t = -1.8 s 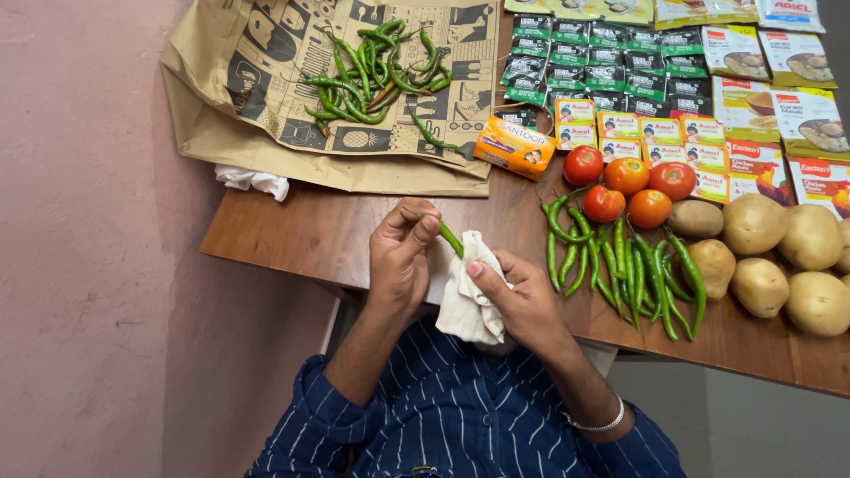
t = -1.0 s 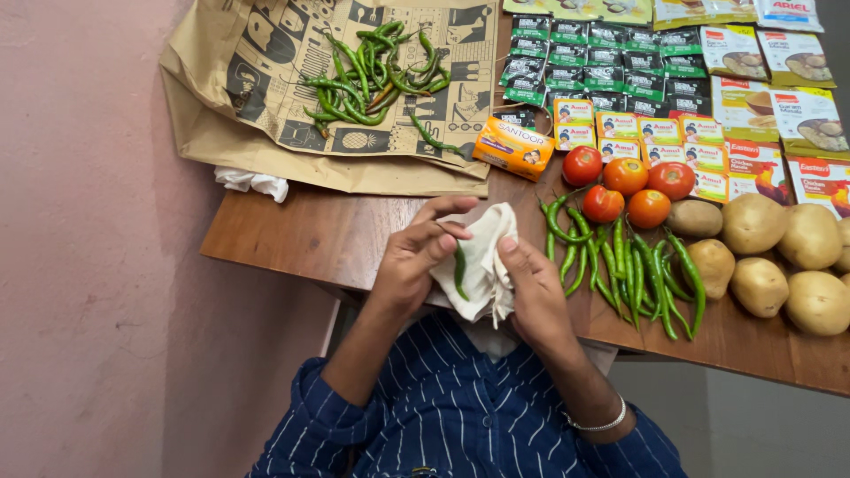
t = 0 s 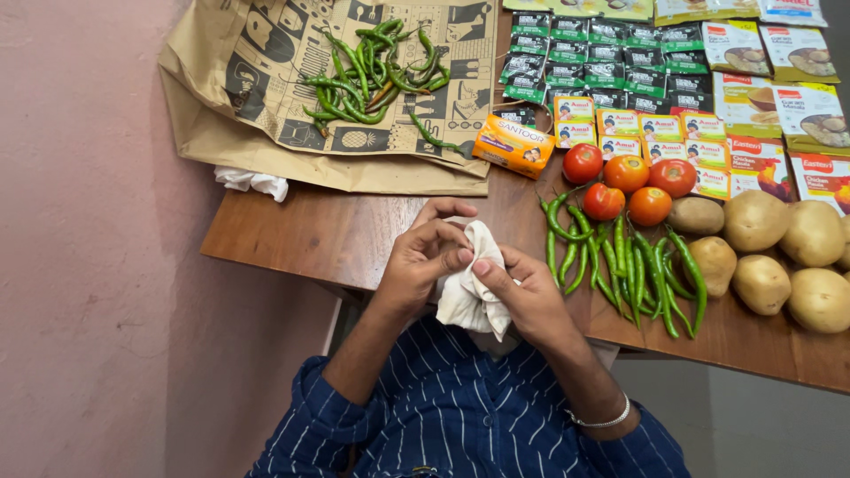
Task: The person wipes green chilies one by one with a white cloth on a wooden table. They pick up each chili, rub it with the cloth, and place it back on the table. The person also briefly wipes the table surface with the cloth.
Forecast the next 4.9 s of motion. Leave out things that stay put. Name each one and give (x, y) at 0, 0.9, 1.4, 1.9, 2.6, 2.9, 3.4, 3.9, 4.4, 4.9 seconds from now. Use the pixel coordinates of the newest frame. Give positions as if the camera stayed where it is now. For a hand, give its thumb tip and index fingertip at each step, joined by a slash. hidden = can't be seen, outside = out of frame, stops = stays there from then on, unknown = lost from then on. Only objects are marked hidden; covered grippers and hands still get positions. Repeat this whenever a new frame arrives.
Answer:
white cloth: (471, 284) (472, 284) (473, 286) (472, 289) (483, 262) (469, 280) (471, 285) (470, 286) (470, 289) (476, 286)
green chili: (467, 274) (459, 239) (458, 244) (455, 242) (477, 254) hidden hidden hidden (444, 241) (451, 246)
left hand: (468, 256)/(466, 253) (465, 245)/(464, 236) (437, 225)/(439, 218) (421, 217)/(426, 210) (459, 246)/(477, 245) (472, 256)/(477, 239) (470, 253)/(471, 250) (462, 242)/(457, 242) (406, 209)/(404, 209) (411, 241)/(443, 219)
right hand: (482, 265)/(466, 262) (480, 266)/(468, 263) (476, 266)/(466, 264) (477, 265)/(466, 267) (514, 243)/(485, 238) (491, 260)/(468, 256) (485, 262)/(467, 259) (475, 266)/(461, 264) (472, 271)/(461, 270) (484, 264)/(473, 264)

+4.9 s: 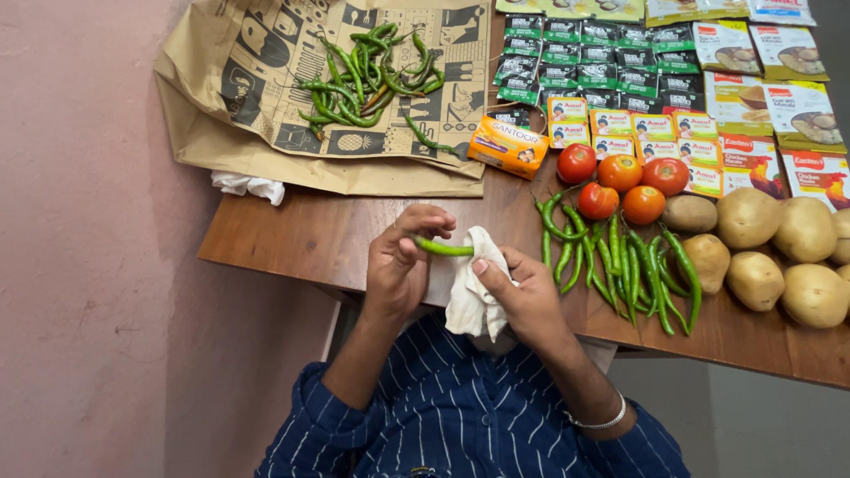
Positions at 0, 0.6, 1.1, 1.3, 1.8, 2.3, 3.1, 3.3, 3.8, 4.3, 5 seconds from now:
white cloth: (474, 289) (473, 291) (485, 264) (482, 267) (465, 284) (469, 292) (467, 288) (469, 289) (472, 286) (495, 256) (464, 282)
green chili: (448, 250) (444, 240) (465, 267) (468, 262) (460, 251) (454, 249) (444, 245) (449, 244) (441, 232) (483, 271) (461, 255)
left hand: (408, 246)/(440, 223) (405, 222)/(421, 218) (452, 253)/(458, 221) (459, 255)/(468, 234) (463, 260)/(462, 242) (462, 256)/(467, 246) (418, 221)/(419, 225) (420, 218)/(421, 223) (403, 210)/(406, 204) (467, 253)/(474, 243) (462, 248)/(457, 248)
right hand: (481, 267)/(471, 267) (475, 270)/(467, 270) (512, 241)/(486, 235) (507, 246)/(479, 241) (473, 267)/(458, 264) (470, 273)/(458, 271) (471, 266)/(461, 271) (476, 264)/(465, 269) (480, 261)/(470, 269) (528, 233)/(498, 223) (476, 261)/(460, 258)

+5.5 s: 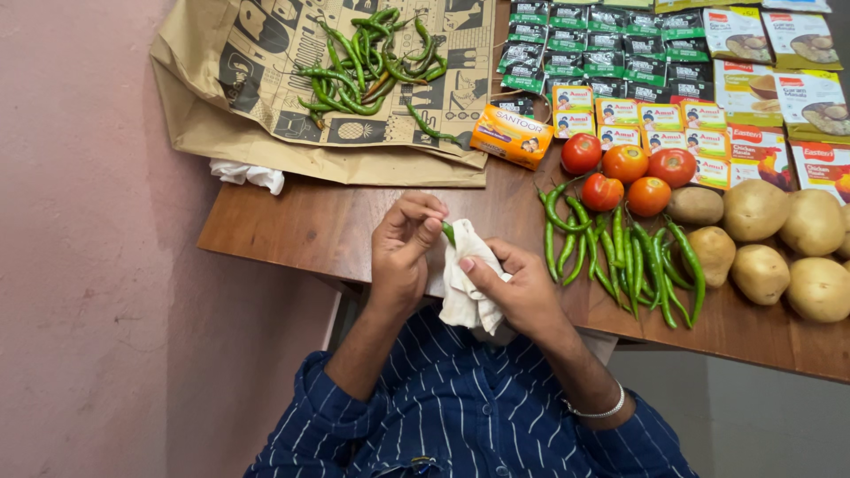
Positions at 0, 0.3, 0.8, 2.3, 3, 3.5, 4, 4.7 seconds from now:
white cloth: (470, 281) (474, 280) (472, 282) (466, 276) (469, 279) (471, 283) (475, 286) (507, 252)
green chili: (450, 235) (464, 230) (451, 234) (471, 235) (460, 240) (440, 229) (456, 230) (456, 241)
left hand: (441, 222)/(440, 221) (460, 234)/(461, 224) (436, 217)/(439, 217) (471, 244)/(471, 231) (454, 229)/(451, 233) (418, 209)/(416, 210) (460, 241)/(462, 226) (446, 230)/(446, 205)
right hand: (469, 265)/(460, 260) (480, 260)/(468, 254) (472, 265)/(461, 261) (486, 253)/(463, 255) (476, 259)/(462, 257) (466, 269)/(459, 262) (473, 266)/(464, 268) (539, 236)/(512, 220)

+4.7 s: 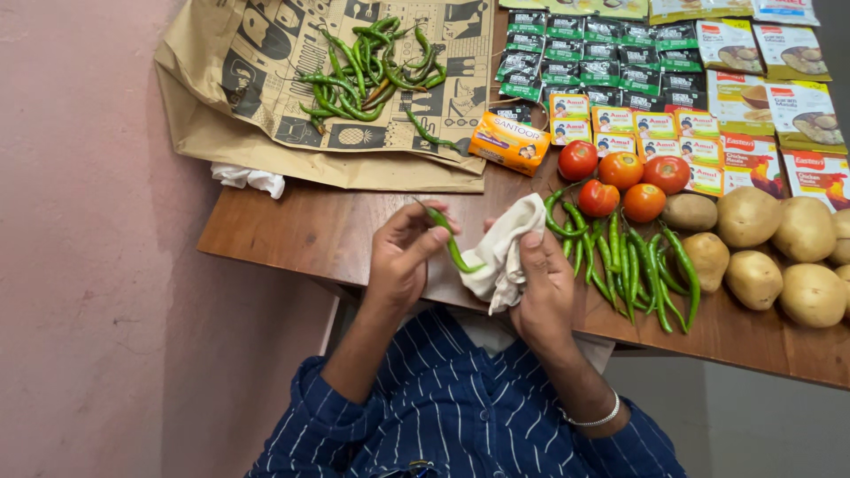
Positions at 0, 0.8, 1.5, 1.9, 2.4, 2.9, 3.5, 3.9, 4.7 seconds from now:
white cloth: (502, 255) (470, 251) (473, 258) (468, 258) (466, 261) (471, 262) (497, 234) (500, 230) (472, 258)
green chili: (452, 244) hidden hidden hidden hidden (442, 215) (444, 220) (470, 227) hidden
left hand: (441, 234)/(441, 208) (461, 254)/(465, 230) (477, 220)/(475, 208) (457, 217)/(458, 211) (441, 205)/(440, 207) (420, 196)/(419, 194) (409, 194)/(409, 185) (455, 224)/(455, 208) (459, 225)/(463, 220)
right hand: (534, 238)/(507, 223) (504, 261)/(474, 222) (480, 242)/(473, 224) (468, 243)/(469, 230) (468, 247)/(473, 230) (473, 246)/(473, 236) (525, 227)/(511, 213) (527, 231)/(523, 198) (474, 247)/(474, 225)

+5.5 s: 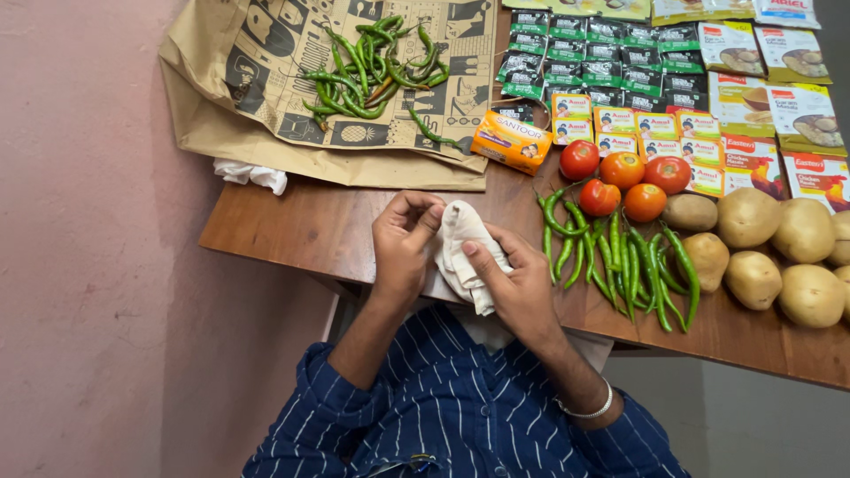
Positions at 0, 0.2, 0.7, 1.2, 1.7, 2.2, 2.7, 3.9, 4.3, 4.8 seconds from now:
white cloth: (467, 256) (471, 255) (470, 257) (468, 263) (516, 226) (470, 252) (467, 260) stops
green chili: hidden hidden hidden (439, 208) (439, 226) hidden hidden hidden hidden (421, 196)
left hand: (442, 208)/(439, 206) (442, 202)/(441, 198) (456, 214)/(455, 203) (422, 196)/(418, 195) (409, 192)/(407, 185) (462, 224)/(461, 210) (458, 218)/(462, 214) (460, 215)/(456, 218) (449, 209)/(452, 218) (381, 180)/(394, 180)
right hand: (470, 248)/(472, 227) (474, 242)/(473, 225) (475, 244)/(469, 227) (469, 250)/(467, 236) (545, 231)/(543, 199) (477, 247)/(475, 215) (476, 251)/(465, 232) (477, 245)/(472, 226) (471, 249)/(465, 233) (479, 250)/(471, 241)

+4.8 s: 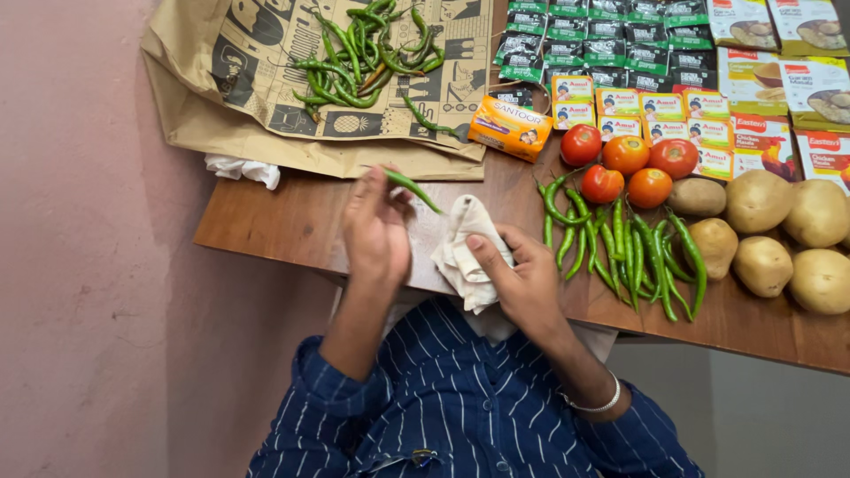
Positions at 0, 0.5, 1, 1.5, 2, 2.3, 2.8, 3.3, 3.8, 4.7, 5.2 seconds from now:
white cloth: (467, 255) (483, 309) (489, 314) (484, 313) (481, 313) (478, 312) (487, 291) (512, 255) (467, 261) stops
green chili: (413, 189) (486, 202) (556, 214) (554, 209) (537, 212) stops
green chili: (424, 121) (424, 121) (424, 121) (424, 121) (424, 121) (424, 121) (436, 107) (492, 266) hidden hidden hidden
left hand: (373, 172)/(386, 172) (529, 173)/(531, 159) (547, 186)/(534, 179) (543, 216)/(546, 189) (428, 69)/(431, 69) (423, 93)/(397, 95) (441, 58)/(437, 66) (493, 235)/(498, 222) (470, 219)/(476, 211) (464, 227)/(469, 224) (453, 216)/(454, 216)
right hand: (474, 242)/(467, 233) (493, 301)/(489, 291) (497, 307)/(490, 296) (494, 306)/(489, 293) (494, 306)/(488, 291) (494, 306)/(488, 289) (512, 290)/(500, 274) (562, 240)/(528, 214) (483, 238)/(462, 232) (484, 238)/(464, 240) (475, 242)/(460, 247)

